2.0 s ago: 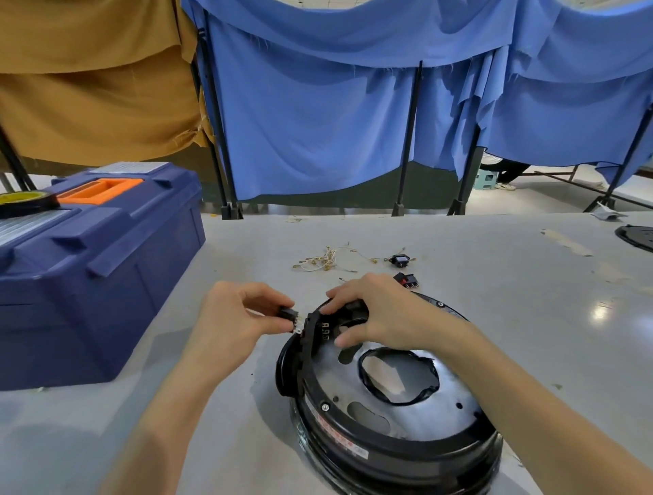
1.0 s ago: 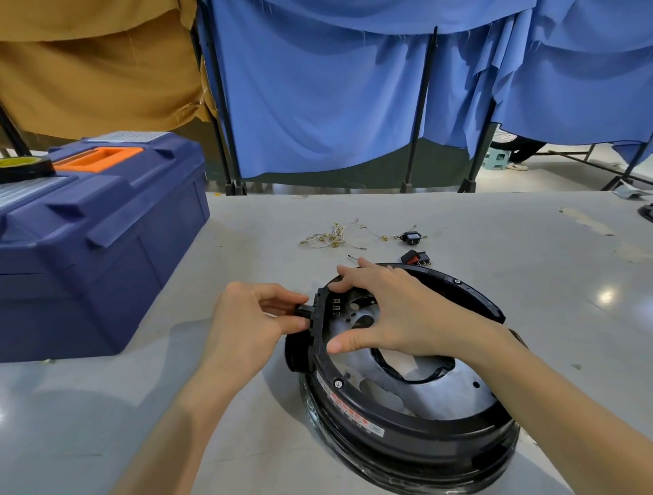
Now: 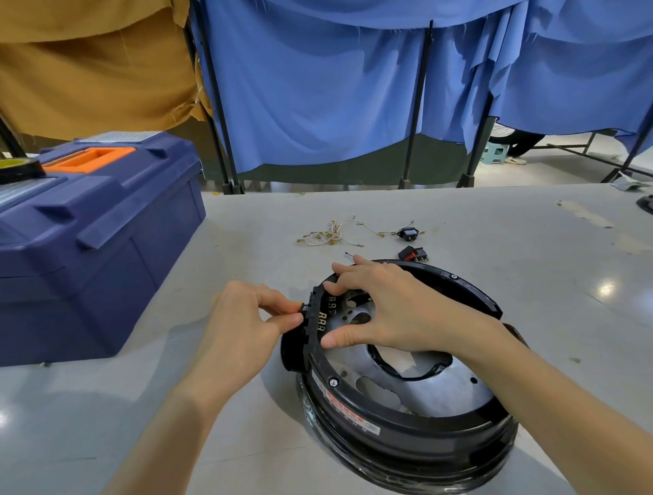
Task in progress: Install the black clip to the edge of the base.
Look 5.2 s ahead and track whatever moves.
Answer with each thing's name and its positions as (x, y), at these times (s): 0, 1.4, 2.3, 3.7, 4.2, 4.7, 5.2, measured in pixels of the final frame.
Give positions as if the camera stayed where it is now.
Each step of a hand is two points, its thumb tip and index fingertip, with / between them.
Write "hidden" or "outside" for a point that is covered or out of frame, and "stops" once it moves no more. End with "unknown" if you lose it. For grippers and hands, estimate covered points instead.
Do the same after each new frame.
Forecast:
black clip with metal prongs: (310, 315) (324, 320) (325, 319) hidden hidden hidden hidden
black and red clip with prongs: (407, 254) (407, 254) (404, 255) (294, 326) (298, 325) stops
left hand: (298, 314)/(303, 309) (330, 277)/(320, 279) (323, 295)/(331, 282) (294, 341)/(302, 327) (295, 348)/(301, 324) (295, 339)/(297, 328) (292, 332)/(295, 328)
right hand: (317, 341)/(319, 282) (328, 294)/(323, 276) (397, 255)/(398, 247) (310, 353)/(308, 289) (308, 350)/(314, 299) (312, 345)/(308, 291) (311, 344)/(310, 298)

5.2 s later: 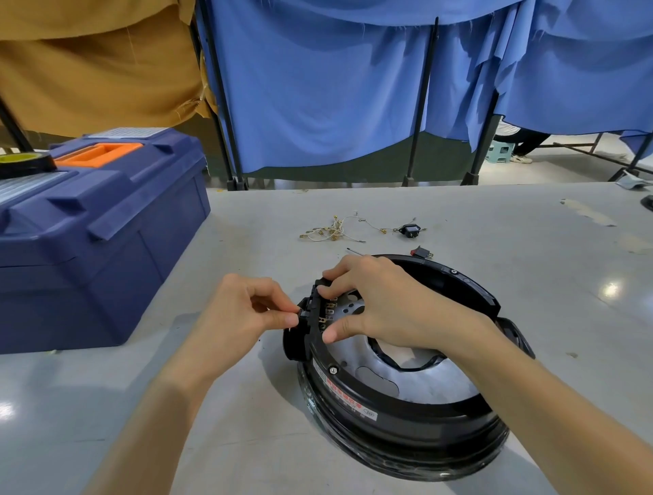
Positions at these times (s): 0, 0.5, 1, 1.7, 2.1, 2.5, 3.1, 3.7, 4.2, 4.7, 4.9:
black and red clip with prongs: (421, 252) (421, 252) (421, 252) (421, 252) (421, 252) (421, 252) (420, 245) (332, 275) (285, 311) (289, 333) (290, 337)
left hand: (294, 323)/(297, 319) (293, 321)/(297, 320) (295, 322)/(294, 321) (297, 325)/(298, 323) (294, 314)/(298, 310) (334, 299)/(331, 266) (332, 296)/(336, 272) (329, 288)/(327, 261) (269, 325)/(273, 309) (268, 348)/(276, 331) (270, 348)/(280, 333)
right hand: (312, 334)/(311, 291) (312, 334)/(314, 300) (312, 335)/(318, 308) (312, 337)/(318, 307) (311, 334)/(313, 301) (396, 226)/(390, 221) (422, 253)/(415, 239) (338, 296)/(330, 265) (324, 353)/(304, 290) (325, 362)/(303, 291) (326, 360)/(302, 292)

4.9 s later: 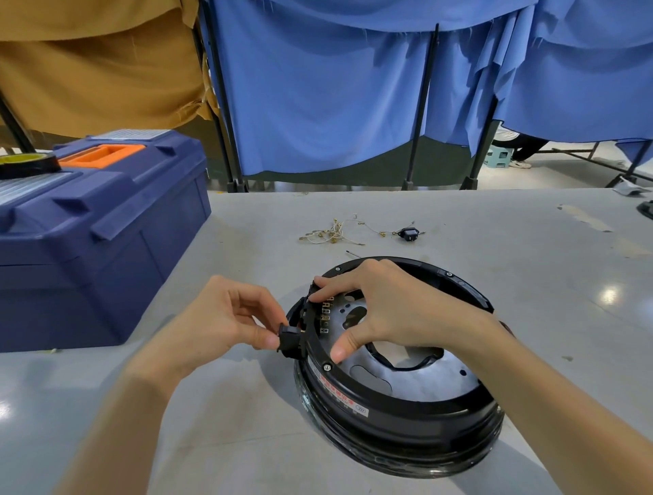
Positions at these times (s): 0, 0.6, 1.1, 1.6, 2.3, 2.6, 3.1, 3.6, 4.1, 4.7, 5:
round black appliance base: (400, 354) (400, 354) (399, 354) (398, 354) (399, 352) (398, 353) (395, 352) (338, 347) stops
black and red clip with prongs: (290, 338) (294, 334) (295, 334) (300, 333) (305, 337) (307, 336) hidden hidden hidden hidden hidden
black socket clip with white label: (409, 234) (409, 234) (409, 234) (409, 234) (409, 234) (409, 234) (409, 234) (409, 234) (409, 234) (408, 220) (386, 227)
left hand: (269, 349)/(280, 333) (282, 346)/(286, 330) (281, 342)/(290, 332) (292, 343)/(291, 328) (306, 347)/(280, 315) (305, 318)/(301, 294) (328, 313)/(328, 261) (310, 276)/(305, 223) (297, 271)/(306, 241) (300, 270)/(304, 241) (274, 287)/(301, 247)
right hand: (325, 361)/(302, 293) (326, 361)/(303, 292) (326, 362)/(303, 293) (328, 362)/(305, 295) (331, 361)/(307, 305) (329, 355)/(305, 295) (448, 287)/(440, 276) (371, 264)/(391, 272) (407, 241)/(399, 221) (398, 223)/(402, 219) (367, 224)/(378, 230)

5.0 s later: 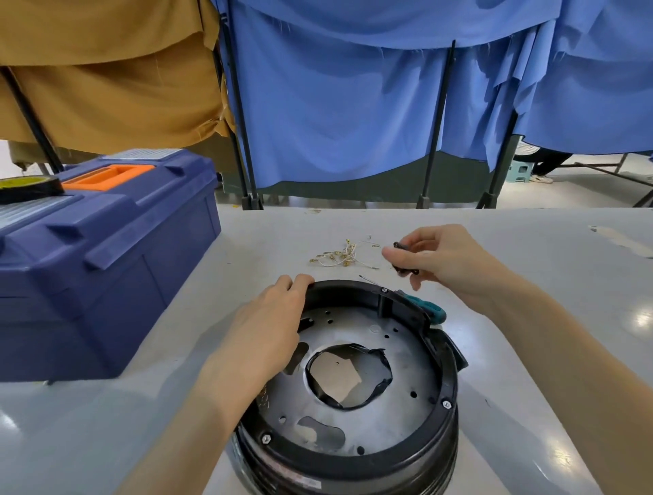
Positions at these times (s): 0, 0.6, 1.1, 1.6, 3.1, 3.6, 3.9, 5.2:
round black appliance base: (347, 388) (335, 386) (330, 388) (326, 391) stops
black socket clip with white label: (404, 261) (416, 291) (405, 309) (427, 312) (418, 325) stops
left hand: (279, 319)/(310, 275) (271, 318)/(297, 279) (358, 306)/(357, 272) (429, 327)/(410, 300) (409, 311)/(401, 315) (413, 309)/(402, 321) stops
right hand: (382, 254)/(395, 259) (398, 275)/(390, 291) (398, 296)/(395, 300) (418, 309)/(414, 299) (404, 308)/(406, 301) (411, 309)/(407, 306) (411, 313)/(407, 309) (412, 319)/(412, 332)

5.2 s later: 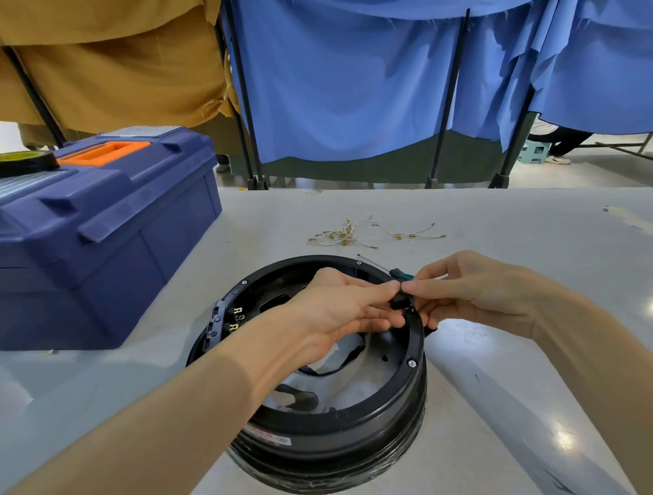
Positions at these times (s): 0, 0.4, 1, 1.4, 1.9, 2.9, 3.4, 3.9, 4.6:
round black appliance base: (314, 362) (314, 362) (314, 362) (314, 362) (314, 362) (314, 362) (314, 362) (320, 356) (354, 351)
black socket clip with white label: (401, 298) (401, 297) (401, 301) (401, 301) (403, 301) (403, 307) (401, 306) (415, 306) (435, 307)
left hand: (400, 286)/(395, 300) (399, 285)/(395, 298) (404, 285)/(395, 302) (407, 285)/(397, 303) (405, 287)/(395, 303) (405, 299)/(387, 306) (403, 299)/(383, 307) (284, 271)/(274, 249) (311, 263)/(325, 262)
right hand: (403, 294)/(404, 307) (408, 298)/(402, 308) (401, 297)/(406, 307) (402, 297)/(408, 307) (409, 303)/(402, 303) (408, 302)/(390, 297) (403, 299)/(392, 298) (375, 292)/(366, 254) (429, 231)/(424, 241)

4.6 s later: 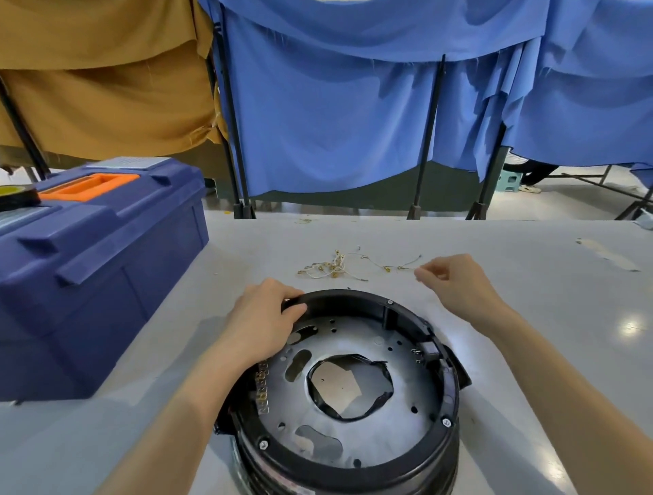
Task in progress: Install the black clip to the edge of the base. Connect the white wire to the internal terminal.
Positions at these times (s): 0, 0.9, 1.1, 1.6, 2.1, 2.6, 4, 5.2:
short white wire: (410, 269) (412, 280) (393, 256) (370, 301) (357, 294) (372, 306) (409, 351) (396, 353)
left hand: (302, 301)/(316, 299) (305, 298)/(316, 298) (315, 300)/(312, 280) (375, 305)/(373, 325) (356, 289)/(358, 311) (374, 300)/(368, 316) (407, 346)/(404, 352) (416, 359)/(406, 341)
right hand: (419, 267)/(413, 277) (430, 279)/(425, 290) (402, 258)/(402, 264) (370, 301)/(376, 306) (384, 299)/(379, 309) (378, 303)/(377, 321) (385, 293)/(366, 294) (388, 298)/(367, 299)

